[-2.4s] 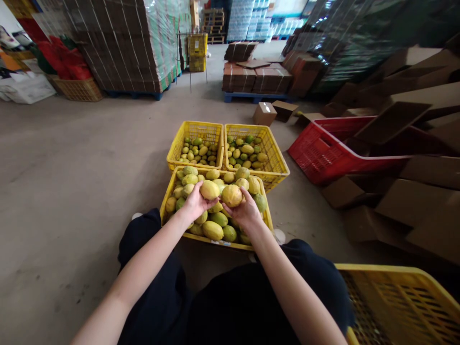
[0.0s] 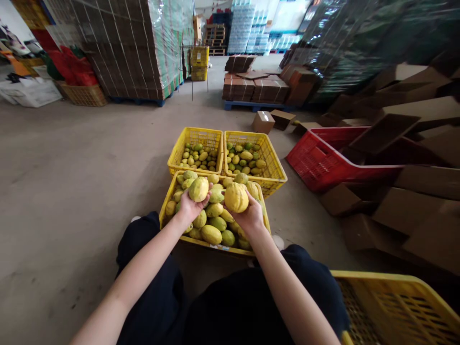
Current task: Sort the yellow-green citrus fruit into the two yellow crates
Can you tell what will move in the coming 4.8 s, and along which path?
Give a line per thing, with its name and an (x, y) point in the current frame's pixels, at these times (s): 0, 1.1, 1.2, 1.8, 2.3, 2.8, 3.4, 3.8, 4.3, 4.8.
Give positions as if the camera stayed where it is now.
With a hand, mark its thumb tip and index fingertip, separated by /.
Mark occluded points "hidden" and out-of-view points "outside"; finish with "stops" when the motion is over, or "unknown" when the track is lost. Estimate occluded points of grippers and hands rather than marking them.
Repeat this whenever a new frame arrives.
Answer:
yellow-green citrus fruit: (198, 189) (203, 153) (202, 145) hidden hidden hidden hidden hidden hidden hidden
large wrinkled yellow citrus fruit: (236, 197) (262, 198) (262, 202) (219, 240) (250, 152) hidden hidden hidden hidden hidden
bumpy green-yellow citrus fruit: (241, 178) (241, 178) (241, 178) (241, 178) (241, 178) (241, 178) (257, 167) (278, 166) (291, 187) (295, 185)
left hand: (196, 186)/(204, 178) (198, 159)/(200, 164) (192, 164)/(191, 162) (190, 215)/(193, 203) (182, 211)/(190, 196) (178, 211)/(181, 200) (178, 204)/(179, 196) (187, 212)/(188, 201) (196, 201)/(198, 199) (222, 205)/(222, 192)
right hand: (241, 189)/(235, 187) (269, 188)/(260, 188) (269, 190)/(262, 190) (217, 220)/(211, 228) (257, 182)/(257, 181) (245, 185)/(246, 181) (243, 172)/(250, 165) (278, 168)/(282, 160) (292, 174)/(283, 173) (290, 174)/(284, 174)

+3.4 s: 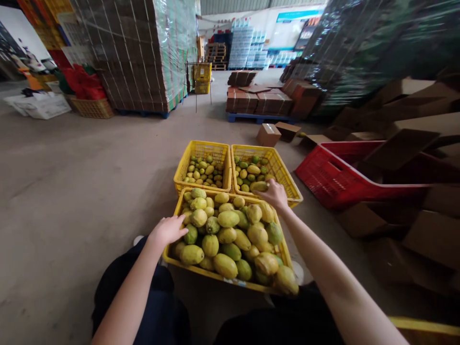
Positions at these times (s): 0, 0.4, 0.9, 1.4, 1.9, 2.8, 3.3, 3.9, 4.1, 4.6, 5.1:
bumpy green-yellow citrus fruit: (271, 188) (306, 199) (323, 224) (333, 226) (281, 224) (251, 220) (256, 218) (255, 222) (254, 221) (257, 209) (251, 221)
smooth pale green citrus fruit: (228, 218) (228, 218) (228, 218) (229, 219) (215, 208) (223, 214) (221, 208) (218, 213) (218, 213) (212, 203) (214, 211)
left hand: (186, 230)/(186, 219) (195, 239)/(196, 225) (206, 227)/(208, 224) (235, 231)/(234, 216) (209, 199)/(218, 198) (213, 195)/(226, 200) (213, 195)/(221, 192) (212, 201)/(220, 192) (212, 201)/(220, 193) (202, 192)/(217, 189) (207, 196)/(215, 188)
right hand: (255, 193)/(262, 185) (305, 200)/(306, 189) (320, 206)/(308, 202) (322, 209)/(311, 206) (282, 208)/(275, 208) (255, 208)/(248, 208) (262, 207)/(257, 207) (263, 207)/(252, 204) (262, 209)/(251, 204) (271, 201)/(260, 198) (259, 208)/(250, 202)

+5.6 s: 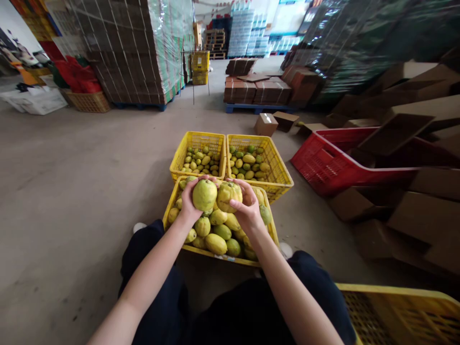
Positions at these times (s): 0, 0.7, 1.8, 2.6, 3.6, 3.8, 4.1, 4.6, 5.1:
bumpy green-yellow citrus fruit: (229, 196) (229, 196) (240, 201) (238, 200) (235, 199) (238, 200) (236, 196) (239, 198) (239, 199)
right hand: (229, 201)/(235, 182) (229, 201)/(235, 183) (252, 185)/(236, 186) (247, 187)/(237, 187) (244, 184)/(233, 185) (246, 184)/(234, 185) stops

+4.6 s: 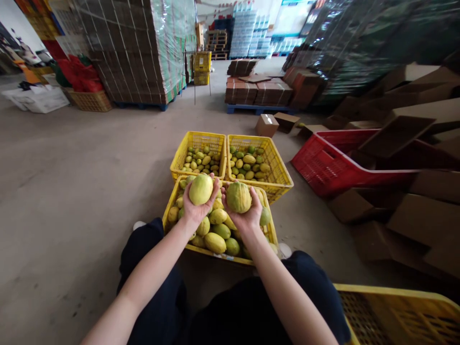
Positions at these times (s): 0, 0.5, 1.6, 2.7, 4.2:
bumpy green-yellow citrus fruit: (239, 197) (239, 198) (205, 151) hidden hidden
smooth pale green citrus fruit: (201, 189) (203, 190) (169, 172) hidden hidden
left hand: (194, 181)/(205, 172) (197, 182)/(205, 171) (161, 168)/(166, 156) unknown
right hand: (247, 187)/(237, 182) (246, 187)/(240, 182) (213, 156)/(207, 158) (273, 195)/(274, 189) (219, 216)/(223, 205)

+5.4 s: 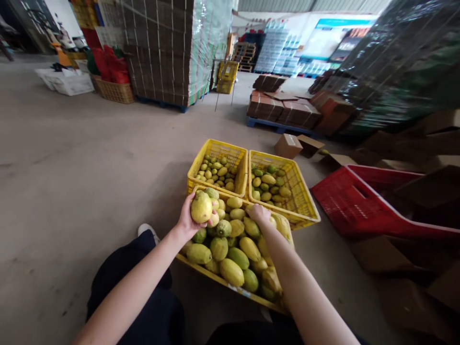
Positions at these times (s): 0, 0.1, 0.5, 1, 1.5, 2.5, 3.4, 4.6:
small yellow citrus fruit: (201, 207) (200, 207) (226, 216) (247, 217) (247, 221) (231, 225) (224, 228) (250, 217)
speckled yellow-green citrus fruit: (252, 211) (253, 208) (279, 205) (282, 235) (274, 235) (259, 236) (258, 232) (278, 238)
left hand: (195, 191)/(215, 202) (194, 191)/(213, 200) (224, 205)/(230, 208) (258, 231)/(244, 209) (260, 236)/(245, 211) (229, 211)/(238, 223) (224, 212)/(234, 216) (263, 231)/(249, 205)
right hand: (245, 206)/(247, 209) (249, 208)/(253, 210) (279, 211)/(278, 206) (270, 240)/(284, 227) (262, 241)/(278, 227) (261, 229)/(253, 230) (249, 239)/(255, 217) (261, 239)/(282, 223)

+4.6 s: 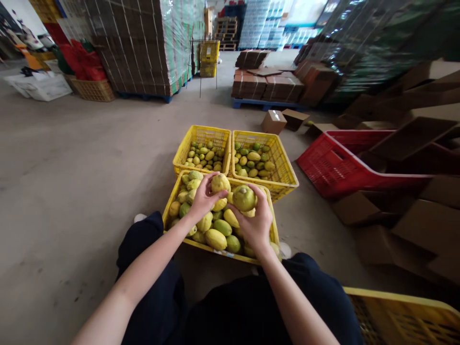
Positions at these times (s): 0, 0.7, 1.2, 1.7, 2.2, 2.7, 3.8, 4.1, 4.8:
small yellow citrus fruit: (220, 185) (217, 189) (213, 196) (212, 193) (215, 192) (212, 194) (213, 194) (214, 190) (212, 188)
speckled yellow-green citrus fruit: (244, 197) (243, 199) (243, 203) (240, 205) (238, 207) (239, 206) (239, 200) stops
left hand: (230, 194)/(219, 175) (213, 180)/(215, 177) (209, 185)/(215, 179) (209, 181)/(213, 182) (210, 182)/(218, 179) (208, 181)/(217, 181) (208, 184)/(214, 176) (207, 183)/(216, 176) (203, 180)/(211, 174)
right hand: (230, 201)/(247, 185) (239, 197)/(245, 185) (250, 192)/(242, 188) (246, 192)/(239, 190) (240, 199)/(238, 195) (240, 196)/(237, 195) (247, 186)/(239, 185) (248, 192)/(241, 185) (247, 192)/(238, 184)

